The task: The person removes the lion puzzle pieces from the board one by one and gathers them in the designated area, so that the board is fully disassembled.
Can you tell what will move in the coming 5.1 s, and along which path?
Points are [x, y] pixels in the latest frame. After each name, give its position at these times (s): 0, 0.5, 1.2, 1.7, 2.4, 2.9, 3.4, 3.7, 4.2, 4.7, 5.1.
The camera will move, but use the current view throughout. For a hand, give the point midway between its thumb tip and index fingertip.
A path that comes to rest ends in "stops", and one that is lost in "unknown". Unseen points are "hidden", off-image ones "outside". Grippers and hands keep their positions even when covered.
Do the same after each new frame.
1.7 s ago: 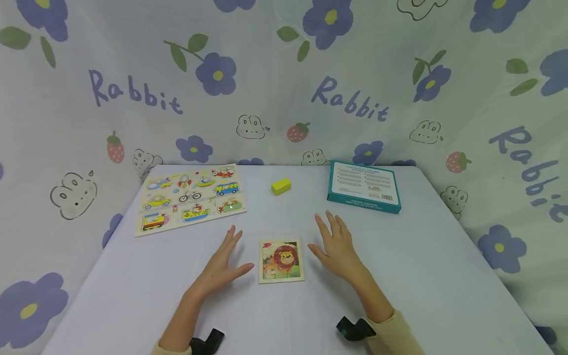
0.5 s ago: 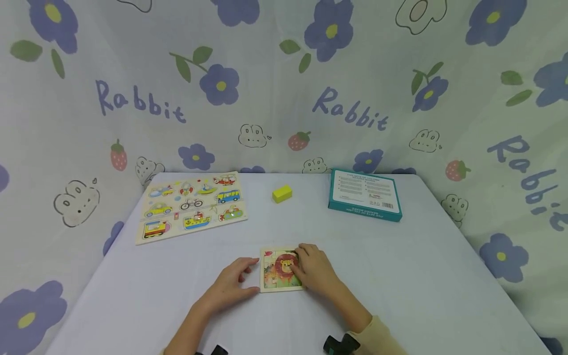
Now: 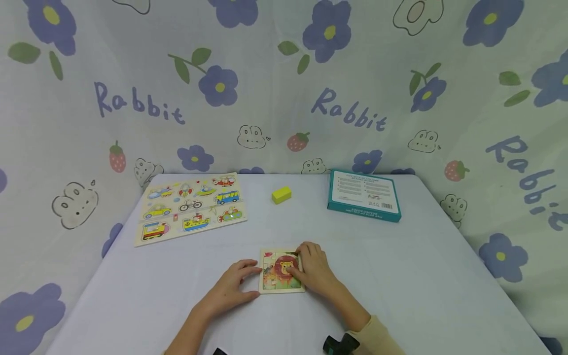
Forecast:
green and red jigsaw piece: [293, 256] [293, 256] [293, 255] [295, 254] [313, 245] [326, 242] [342, 240] [349, 241] [351, 245] stops
right hand: [286, 264] [287, 263] [289, 260] [293, 256] [313, 245] [327, 241] [342, 238] [350, 238] [352, 241] stops

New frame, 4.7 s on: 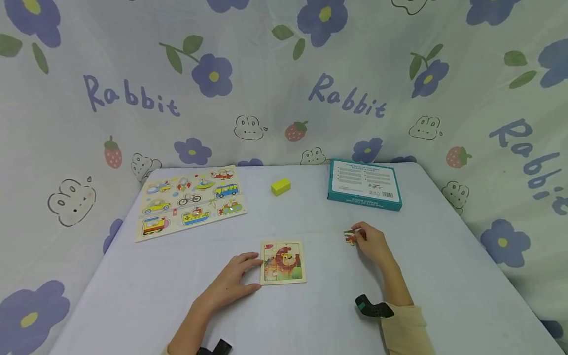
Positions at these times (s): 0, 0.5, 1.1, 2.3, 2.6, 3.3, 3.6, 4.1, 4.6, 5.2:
right hand: [350, 234] [350, 234] [349, 234] [314, 242] [300, 250] [281, 260] stops

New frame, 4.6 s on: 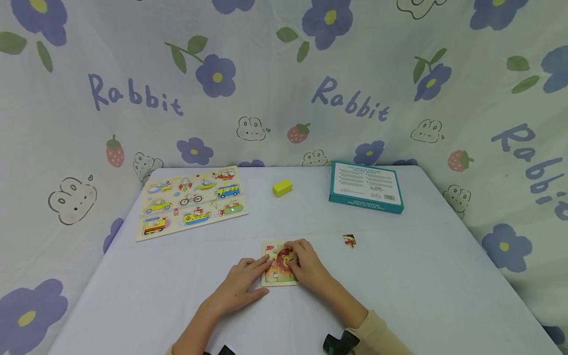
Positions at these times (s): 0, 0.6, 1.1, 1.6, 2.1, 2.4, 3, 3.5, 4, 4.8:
cream jigsaw piece with red mane: [283, 250] [282, 252] [284, 252] [300, 245] [311, 242] [319, 239] [328, 237] [330, 238] stops
right hand: [280, 256] [281, 259] [284, 255] [298, 247] [310, 241] [318, 239] [328, 237] stops

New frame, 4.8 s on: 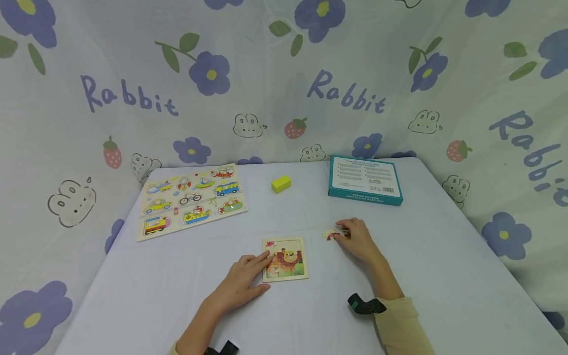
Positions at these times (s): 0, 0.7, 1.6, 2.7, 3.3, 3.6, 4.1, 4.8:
right hand: [331, 232] [312, 241] [284, 259] [278, 256] [278, 255] [278, 255] [279, 255] [273, 255]

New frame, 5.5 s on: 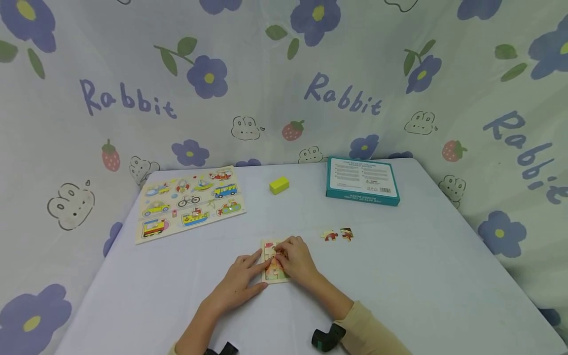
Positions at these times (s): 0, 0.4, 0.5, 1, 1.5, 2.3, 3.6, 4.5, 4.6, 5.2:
cream jigsaw piece with pink spot: [270, 247] [271, 246] [271, 246] [272, 248] [272, 247] [286, 236] [313, 234] stops
right hand: [270, 256] [269, 256] [269, 256] [267, 259] [269, 256] [287, 244] [313, 238] [313, 242] [313, 242] [318, 239]

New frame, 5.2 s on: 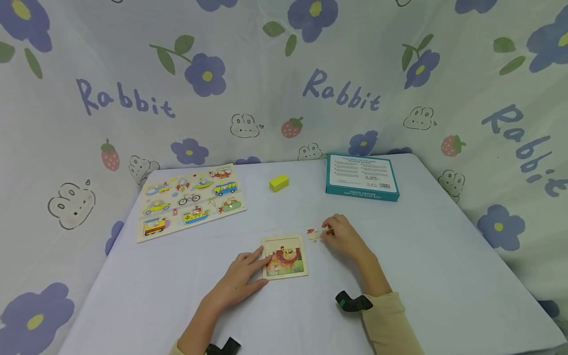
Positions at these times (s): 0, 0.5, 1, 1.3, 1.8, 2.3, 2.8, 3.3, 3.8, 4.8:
right hand: [318, 236] [307, 238] [308, 237] [307, 236] [296, 247] [294, 254] [291, 259] stops

